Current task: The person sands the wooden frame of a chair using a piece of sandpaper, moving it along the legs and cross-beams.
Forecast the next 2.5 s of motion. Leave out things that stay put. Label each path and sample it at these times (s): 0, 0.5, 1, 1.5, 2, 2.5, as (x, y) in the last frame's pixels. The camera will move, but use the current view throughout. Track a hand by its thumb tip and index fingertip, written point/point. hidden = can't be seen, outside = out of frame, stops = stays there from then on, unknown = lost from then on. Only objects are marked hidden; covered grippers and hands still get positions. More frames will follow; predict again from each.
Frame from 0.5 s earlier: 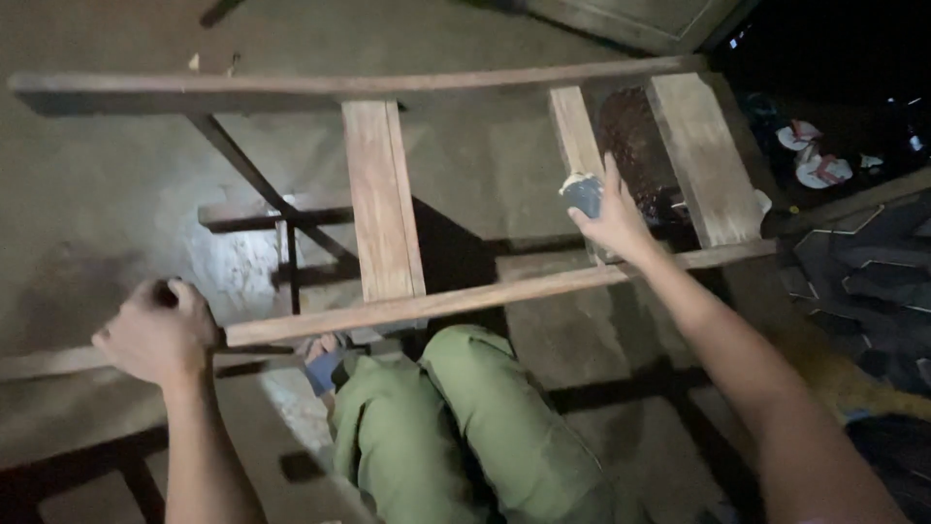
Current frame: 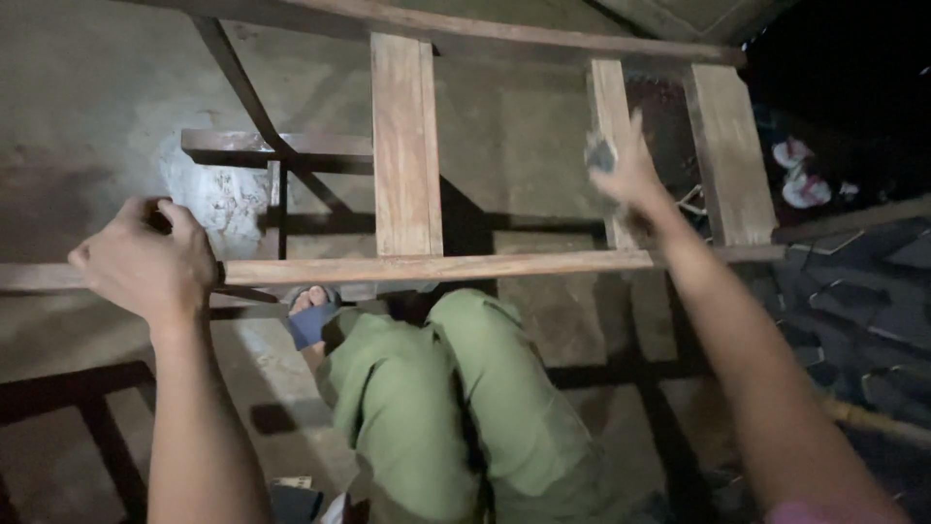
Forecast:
dark gray piece of sandpaper: (601, 156) (594, 143) (592, 101) (595, 122) (679, 187) (643, 185)
right hand: (588, 173)/(639, 109) (584, 166)/(636, 100) (580, 120)/(634, 57) (579, 133)/(631, 52) (666, 188)/(696, 157) (639, 182)/(659, 163)

